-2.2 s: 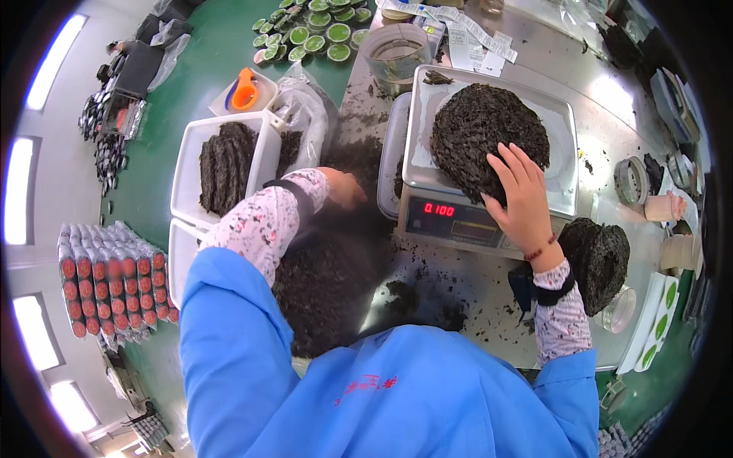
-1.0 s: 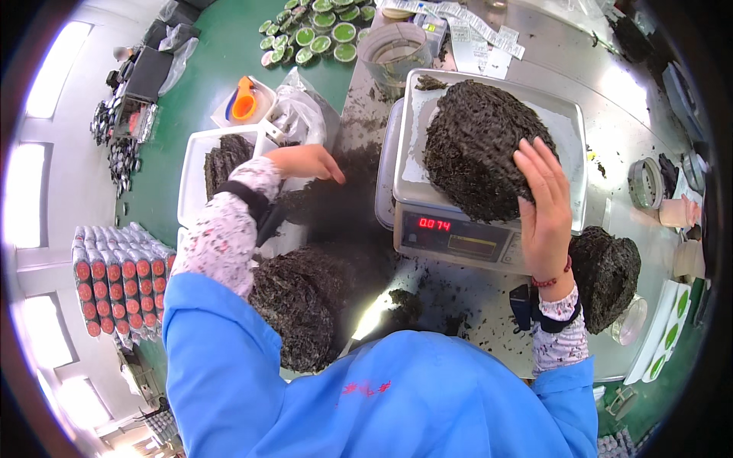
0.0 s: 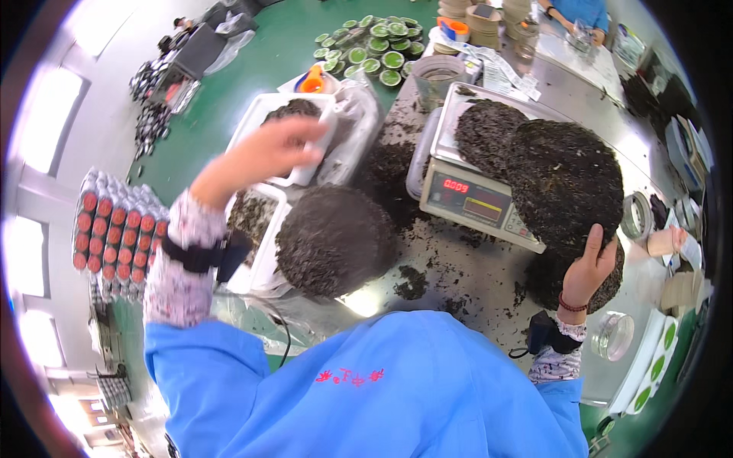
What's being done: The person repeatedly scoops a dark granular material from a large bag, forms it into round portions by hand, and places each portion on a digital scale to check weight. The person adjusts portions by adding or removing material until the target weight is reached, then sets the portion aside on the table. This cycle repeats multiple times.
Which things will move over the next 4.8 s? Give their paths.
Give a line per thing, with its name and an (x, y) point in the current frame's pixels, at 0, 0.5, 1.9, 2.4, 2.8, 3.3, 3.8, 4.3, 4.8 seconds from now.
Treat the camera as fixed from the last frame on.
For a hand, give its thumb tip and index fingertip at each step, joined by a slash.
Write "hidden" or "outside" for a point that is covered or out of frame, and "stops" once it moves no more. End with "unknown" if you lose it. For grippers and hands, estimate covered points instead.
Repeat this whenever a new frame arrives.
round dried seaweed cake: (565, 183) (482, 199) (254, 109) (281, 139) stops
round dried seaweed cake: (490, 140) (490, 140) (490, 140) (496, 137) (557, 208) (590, 267) stops
round dried seaweed cake: (332, 240) (332, 240) (332, 240) (332, 240) (330, 236) (327, 233) (413, 157) (442, 170) (436, 179)
round dried seaweed cake: hidden hidden hidden hidden hidden hidden (329, 244) (329, 244) (322, 228)
left hand: (317, 159)/(326, 129) (300, 280)/(302, 255) (251, 146)/(234, 130) (275, 236)/(268, 213) (298, 261)/(279, 228) (288, 246)/(269, 216) (337, 301)/(339, 262) (331, 293)/(335, 273) (301, 267)/(304, 250)
right hand: (601, 227)/(602, 212) (525, 223)/(526, 205) (475, 211)/(469, 196) (485, 177)/(500, 135) (565, 241)/(560, 215) (456, 270)/(464, 225) (443, 183)/(447, 162) (473, 191)/(475, 172) (467, 197)/(479, 165)

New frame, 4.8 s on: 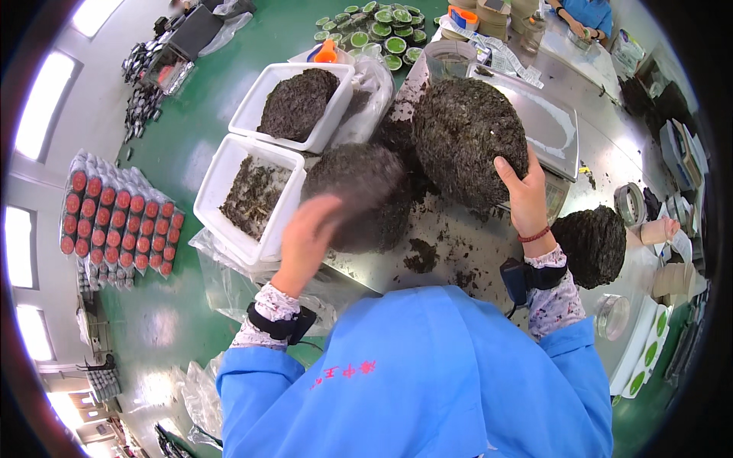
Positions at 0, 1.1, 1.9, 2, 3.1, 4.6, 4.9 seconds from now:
round dried seaweed cake: (468, 142) (520, 113) (520, 113) (520, 113) hidden hidden hidden
round dried seaweed cake: (352, 183) (358, 200) (368, 180) (413, 120) (534, 114) stops
round dried seaweed cake: hidden hidden hidden (359, 197) (438, 147) hidden (491, 66)
left hand: (329, 222)/(336, 203) (310, 242)/(303, 228) (372, 244)/(360, 203) (371, 249)/(365, 208) (398, 145)/(404, 135) unknown
right hand: (501, 157)/(509, 132) (439, 203)/(437, 165) (413, 176)/(410, 163) (444, 151)/(440, 143) (509, 133)/(475, 127) (507, 113)/(517, 118) (545, 107)/(541, 104)

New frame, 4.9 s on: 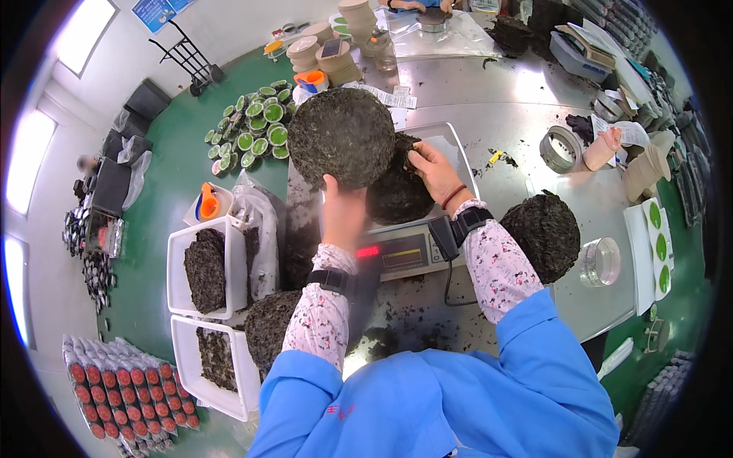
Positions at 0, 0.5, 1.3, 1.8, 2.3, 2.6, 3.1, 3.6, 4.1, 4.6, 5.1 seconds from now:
round dried seaweed cake: (399, 180) (399, 180) (439, 212) (522, 254) (540, 229) stops
round dried seaweed cake: (341, 139) (308, 125) (347, 114) (375, 171) (375, 171) (375, 171) (375, 171) hidden hidden hidden hidden
round dried seaweed cake: (275, 330) (275, 330) (275, 330) (275, 330) (275, 330) (275, 330) (276, 351) (333, 220) (365, 185) (408, 259) (386, 295)
round dried seaweed cake: hidden hidden hidden hidden hidden hidden hidden (265, 340) (317, 274) (337, 166) (383, 180)
left hand: (345, 187)/(349, 166) (279, 172)/(296, 155) (340, 170)/(327, 157) (283, 312)/(271, 275) (278, 378)/(263, 364) (270, 370)/(251, 358) (238, 375)/(225, 361) (255, 366)/(241, 347) (294, 313)/(295, 292) (309, 182)/(322, 179) (364, 313)/(370, 289)
right hand: (409, 153)/(404, 151) (432, 162)/(418, 161) (461, 244)/(445, 231) (533, 269)/(536, 237) (328, 372)/(300, 345) (324, 375)/(303, 350) (312, 343)/(312, 334) (402, 229)/(395, 220) (367, 238)/(364, 230) (441, 291)/(419, 279) (420, 330)/(399, 319)

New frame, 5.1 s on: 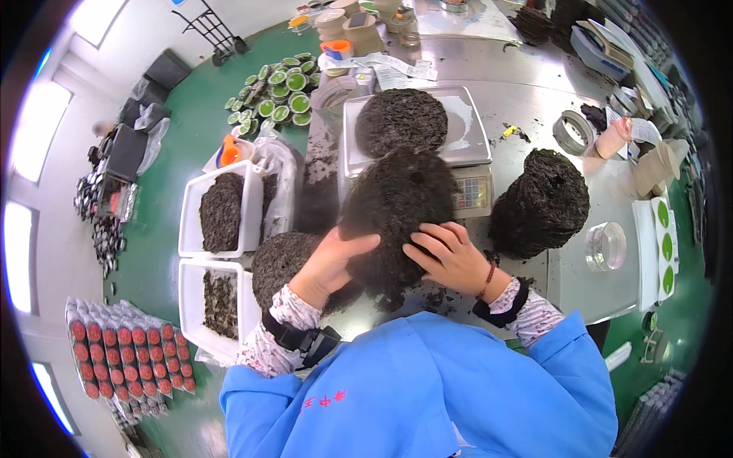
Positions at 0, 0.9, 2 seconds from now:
round dried seaweed cake: (397, 218) (375, 271) (388, 266)
left hand: (375, 236)/(382, 218) (378, 288)/(378, 276) (373, 273)/(378, 263)
right hand: (428, 267)/(408, 248) (384, 283)/(393, 262) (394, 272)/(389, 260)

